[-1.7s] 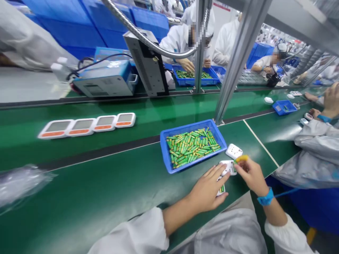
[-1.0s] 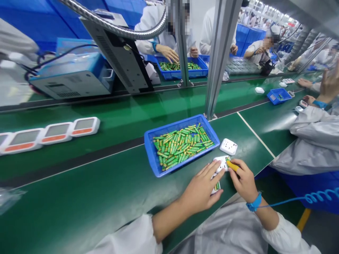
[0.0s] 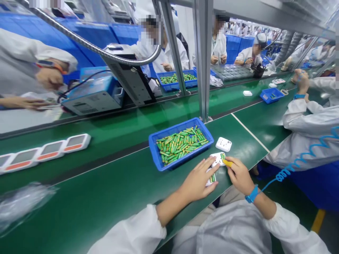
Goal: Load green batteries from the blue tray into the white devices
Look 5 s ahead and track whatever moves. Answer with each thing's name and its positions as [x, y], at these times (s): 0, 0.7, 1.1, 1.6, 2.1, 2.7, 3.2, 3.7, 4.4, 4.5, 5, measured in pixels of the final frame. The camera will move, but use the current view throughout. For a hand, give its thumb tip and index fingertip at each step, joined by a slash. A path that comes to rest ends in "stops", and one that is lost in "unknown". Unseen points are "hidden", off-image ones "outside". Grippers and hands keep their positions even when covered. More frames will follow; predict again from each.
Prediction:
white device: [218, 159] [208, 160] [202, 159] stops
green battery: [223, 157] [213, 158] stops
green battery: hidden hidden hidden hidden hidden hidden hidden [191, 123] [231, 137] [231, 138] [232, 145]
left hand: [215, 182]/[221, 166] [212, 178]/[210, 166] [224, 170]/[225, 159] [224, 152]/[229, 147] stops
right hand: [229, 167]/[222, 163] [196, 136]/[193, 140] [194, 138]/[192, 140] [237, 144]/[234, 142] [232, 143]/[234, 147] [231, 144]/[226, 144] [194, 133]/[193, 133] [190, 125]/[190, 127] [230, 139]/[230, 134] [231, 141]/[231, 137] [232, 145]/[234, 150]

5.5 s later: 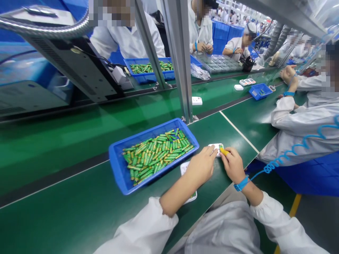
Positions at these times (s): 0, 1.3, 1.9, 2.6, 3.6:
white device: [191, 196] [188, 191] [211, 176] [217, 160] [218, 160]
white device: [184, 168] [184, 168] [218, 163] [222, 150] [225, 150]
white device: [217, 150] [209, 157] [227, 153] [233, 142] [232, 141]
green battery: [221, 148] [215, 158] [231, 156] [238, 145] [236, 143]
left hand: [209, 163]/[218, 151] [191, 197]/[185, 177] [215, 173]/[216, 160] [220, 159]/[221, 148] [222, 158]/[224, 147]
right hand: [222, 154]/[217, 152] [212, 163]/[209, 150] [228, 160]/[231, 147] [236, 150]/[234, 145] [234, 148]/[238, 139]

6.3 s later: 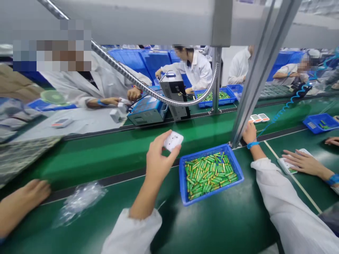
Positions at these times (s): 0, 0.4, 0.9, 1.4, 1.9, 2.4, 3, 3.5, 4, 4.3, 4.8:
white device: [173, 141] [238, 215] [238, 202] [239, 202] [237, 204] [237, 206] [240, 204] [241, 203] [237, 206] [236, 208] [237, 209]
white device: hidden [251, 155] [254, 169] [258, 189] stops
green battery: hidden hidden hidden [219, 156] [246, 204] [245, 210] [246, 206] [246, 205] hidden hidden hidden
green battery: hidden hidden hidden hidden hidden hidden hidden [210, 176] [243, 211] stops
left hand: [178, 145]/[171, 132] [239, 242]/[248, 215] [236, 225]/[241, 199] [233, 221]/[241, 199] [235, 219]/[237, 200] [234, 217]/[237, 199] [237, 220]/[236, 200] [238, 220]/[237, 199] [235, 219]/[237, 201] stops

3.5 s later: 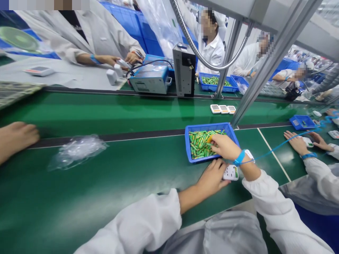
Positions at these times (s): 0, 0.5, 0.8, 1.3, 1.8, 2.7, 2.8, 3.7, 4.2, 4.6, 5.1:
white device: [231, 172] [231, 172] [232, 172] [233, 170] [234, 170] [273, 149] stops
white device: [249, 156] [249, 156] [249, 156] [249, 156] [249, 156] [246, 162] [243, 167] [233, 169] stops
green battery: [210, 145] [234, 174] [234, 172] [236, 171] [234, 172] hidden hidden hidden hidden hidden hidden
green battery: hidden hidden hidden hidden hidden hidden hidden [218, 143] [235, 139] [239, 164] [238, 167]
left hand: [228, 182]/[229, 167] [226, 181]/[230, 168] [226, 180]/[229, 168] [225, 181]/[229, 168] [225, 181]/[230, 167] [241, 176]/[248, 168] [237, 180]/[245, 172] [228, 180]/[235, 174] stops
right hand: [213, 147]/[210, 147] [237, 176]/[236, 176] [233, 175]/[233, 178] [238, 179]/[232, 174] [234, 182]/[233, 172] [255, 145]/[253, 141] [238, 142]/[236, 139] [221, 143]/[217, 142] [231, 143]/[228, 139] [238, 162]/[238, 160] [238, 167]/[233, 167]

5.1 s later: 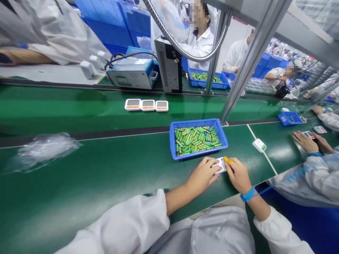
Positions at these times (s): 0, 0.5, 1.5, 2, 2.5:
green battery: hidden hidden [204, 140] [225, 163] [223, 163]
right hand: [226, 163]/[221, 163] [218, 150]/[215, 150] [207, 145]/[204, 143] [229, 166]/[228, 163] [226, 169]/[222, 166]

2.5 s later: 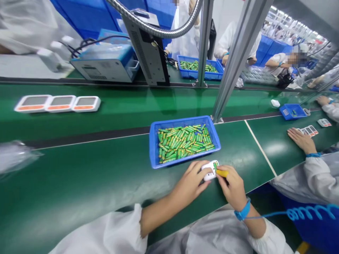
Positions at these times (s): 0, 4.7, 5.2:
right hand: [219, 175]/[214, 173] [168, 140]/[163, 141] [176, 136]/[173, 134]

